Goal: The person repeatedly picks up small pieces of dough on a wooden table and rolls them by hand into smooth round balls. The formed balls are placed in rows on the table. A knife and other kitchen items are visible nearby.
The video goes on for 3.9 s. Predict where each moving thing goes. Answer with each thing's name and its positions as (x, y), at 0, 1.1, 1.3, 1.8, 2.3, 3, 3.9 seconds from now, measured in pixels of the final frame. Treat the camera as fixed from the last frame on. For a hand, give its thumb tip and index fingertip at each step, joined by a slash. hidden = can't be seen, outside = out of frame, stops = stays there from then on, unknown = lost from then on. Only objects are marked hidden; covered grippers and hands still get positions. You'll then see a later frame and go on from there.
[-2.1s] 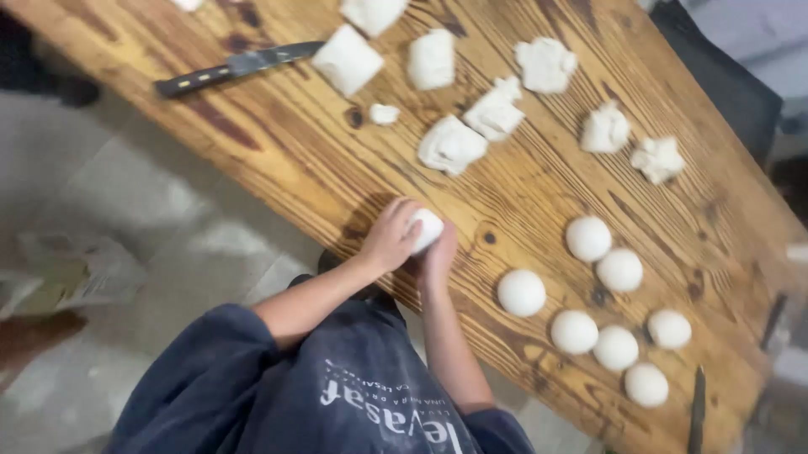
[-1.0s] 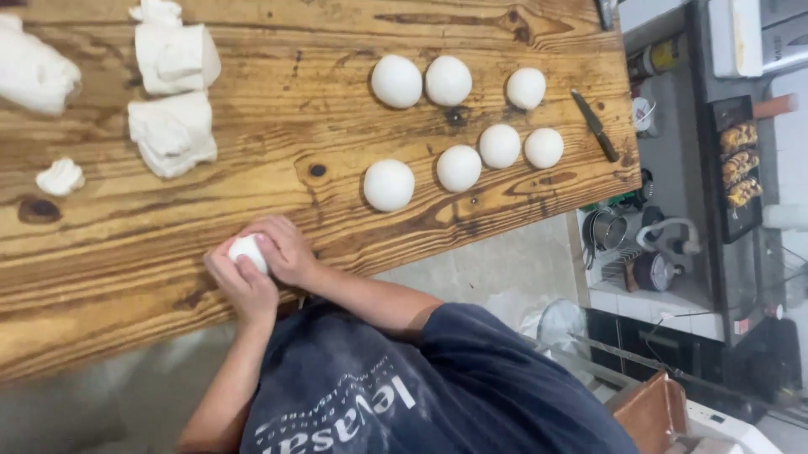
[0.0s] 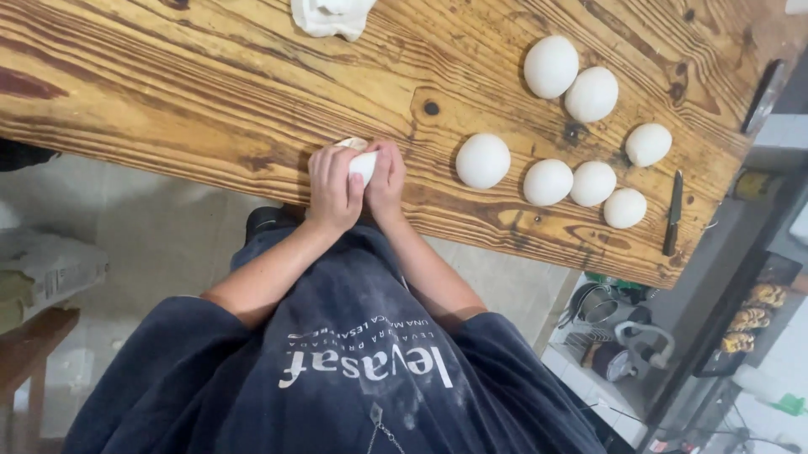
smooth white dough ball: (360, 165) (344, 166) (337, 126) (357, 164) (383, 170) (656, 141) (638, 123)
folded white dough piece: (332, 15) (332, 15) (332, 15) (332, 15) (332, 15) (332, 15) outside
left hand: (360, 177)/(359, 153) (338, 178)/(336, 142) (316, 130)/(325, 103) (348, 182)/(341, 139) (361, 168)/(369, 145) (463, 145)/(460, 149) (325, 200)/(332, 193)
right hand: (391, 146)/(366, 151) (344, 187)/(346, 153) (334, 132)/(339, 107) (335, 191)/(342, 150) (372, 186)/(393, 150) (675, 139)/(693, 136) (334, 0)/outside

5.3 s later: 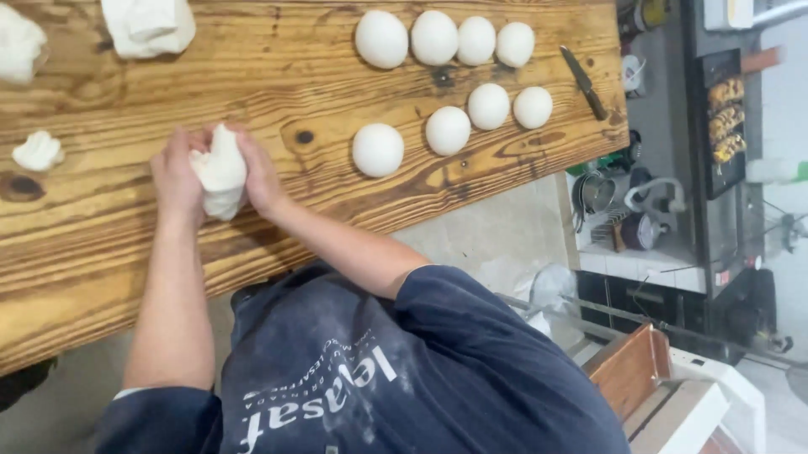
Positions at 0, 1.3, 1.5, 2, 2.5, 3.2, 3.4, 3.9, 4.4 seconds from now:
folded white dough piece: (220, 172) (217, 174) (245, 196) (241, 198) (241, 206) (218, 185) (240, 195) stops
left hand: (179, 129)/(203, 152) (200, 164)/(197, 163) (231, 183)/(235, 200) (225, 182)/(230, 191) (227, 189)/(230, 207) (170, 176)/(169, 152) (226, 177)/(235, 182) (216, 179)/(226, 193) (228, 179)/(233, 186)
right hand: (239, 134)/(213, 133) (243, 160)/(231, 151) (250, 172)/(240, 176) (246, 167)/(235, 184) (235, 170)/(230, 185) (244, 151)/(233, 160) (253, 162)/(239, 175) (264, 145)/(238, 164) (253, 163)/(236, 180)

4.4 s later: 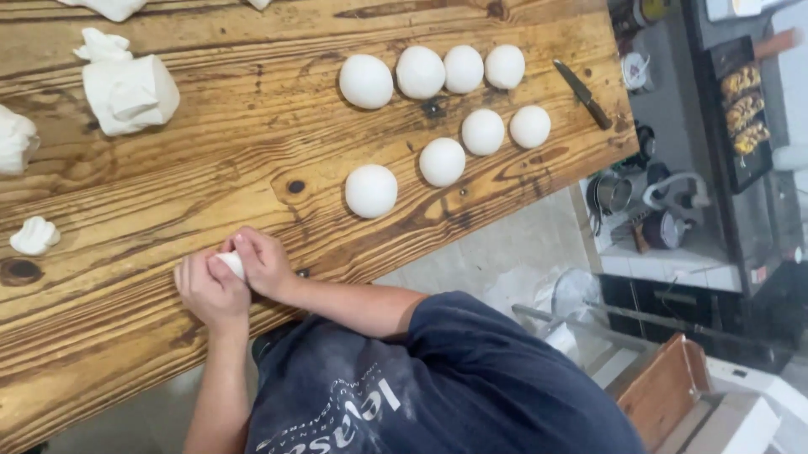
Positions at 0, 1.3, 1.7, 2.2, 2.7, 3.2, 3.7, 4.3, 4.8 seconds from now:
folded white dough piece: (230, 266) (190, 252) (236, 263) (238, 253) (231, 222) (168, 226) (215, 250) (183, 245) (226, 244)
left hand: (212, 256)/(220, 257) (164, 253)/(152, 239) (181, 259)/(179, 247) (182, 246)/(207, 240) (202, 221)/(211, 200) (120, 238)/(127, 201) (198, 264)/(182, 230) (138, 231)/(149, 204) (211, 244)/(198, 216)
right hand: (238, 233)/(223, 251) (218, 232)/(207, 215) (252, 224)/(244, 240) (251, 217)/(241, 227) (221, 231)/(216, 188) (154, 227)/(135, 202) (211, 272)/(194, 233) (173, 254)/(158, 229) (209, 272)/(195, 228)

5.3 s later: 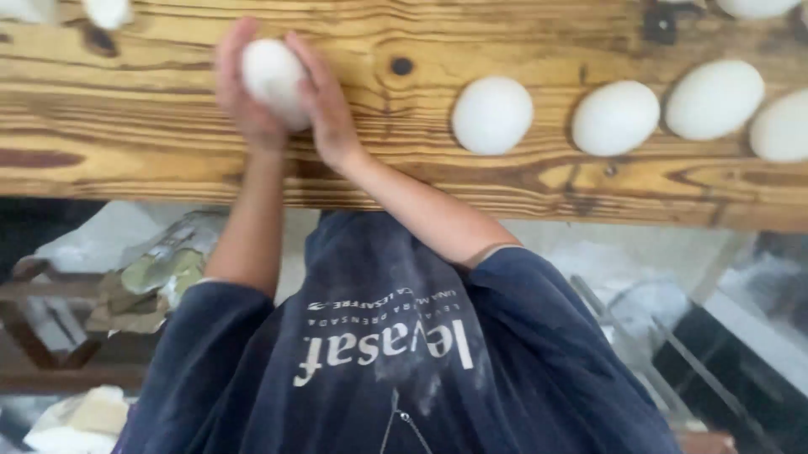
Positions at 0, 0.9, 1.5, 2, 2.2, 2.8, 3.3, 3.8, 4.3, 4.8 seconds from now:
folded white dough piece: (275, 82) outside outside stops
cut white dough chunk: (25, 8) hidden hidden hidden outside outside outside (63, 84) (106, 166) (98, 159)
small dough scrap: (107, 10) (107, 10) (107, 10) (107, 10) (103, 26) hidden hidden hidden hidden hidden
left hand: (236, 77)/(245, 25) (329, 167)/(347, 164) (66, 61)/(7, 51) unknown
right hand: (299, 82)/(295, 35) outside (456, 165)/(460, 143) (151, 125)/(130, 82) (97, 58)/(53, 13) outside outside outside/(113, 21) (149, 132)/(163, 140) (152, 103)/(160, 119)

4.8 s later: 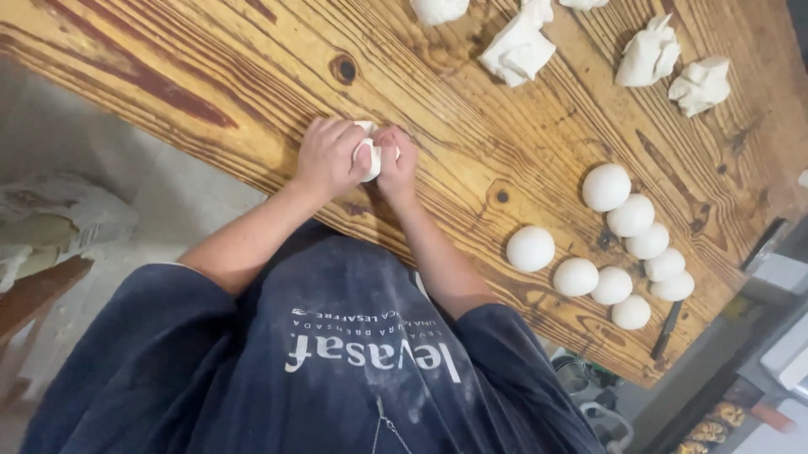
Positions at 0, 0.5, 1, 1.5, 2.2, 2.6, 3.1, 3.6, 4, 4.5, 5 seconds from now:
cut white dough chunk: (367, 151) (373, 117) (378, 120) (388, 124) (388, 120) (394, 99) (392, 112) (389, 120) (388, 146) (355, 132) (360, 140)
left hand: (369, 134)/(357, 140) (361, 91)/(365, 99) (369, 131)/(374, 115) (367, 102)/(379, 97) (380, 110)/(381, 108) (377, 82)/(378, 64) (379, 90)/(390, 80) (373, 94)/(383, 83) (402, 130)/(395, 131) (384, 136)/(373, 141) (375, 138)/(365, 139)
right hand: (389, 129)/(376, 138) (415, 111)/(398, 96) (400, 123)/(399, 102) (421, 118)/(400, 106) (409, 118)/(397, 103) (428, 96)/(407, 89) (421, 116)/(410, 115) (424, 116)/(409, 109) (420, 125)/(402, 134) (400, 124)/(381, 131) (393, 127)/(373, 128)

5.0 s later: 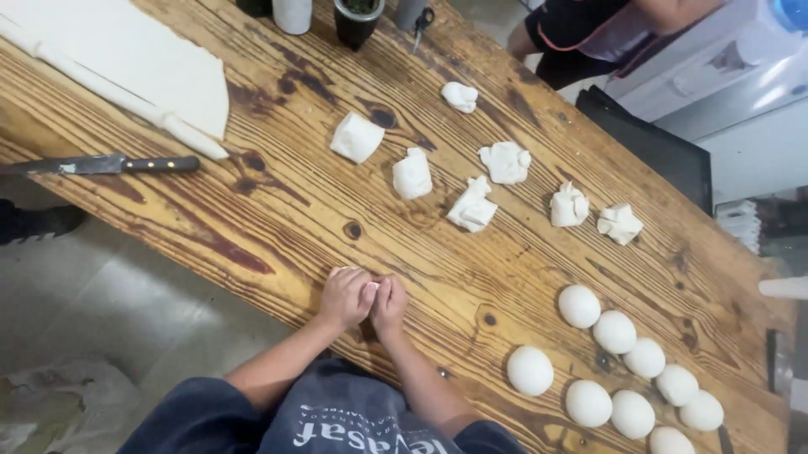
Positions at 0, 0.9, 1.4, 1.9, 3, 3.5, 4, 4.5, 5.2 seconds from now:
cut white dough chunk: (365, 286) (364, 251) (361, 254) (359, 261) (362, 256) (365, 247) (369, 260) (365, 255) (369, 246)
left hand: (376, 282)/(369, 286) (357, 250)/(359, 243) (353, 245)/(356, 236) (368, 259)/(360, 246) (355, 247)/(349, 235) (356, 238)/(350, 223) (369, 252)/(363, 249) (362, 244)/(361, 238) (368, 245)/(363, 238)
right hand: (389, 274)/(375, 278) (381, 242)/(369, 239) (386, 238)/(374, 239) (369, 250)/(354, 251) (382, 232)/(368, 240) (376, 228)/(373, 235) (383, 246)/(376, 247) (376, 236)/(372, 247) (382, 233)/(371, 234)

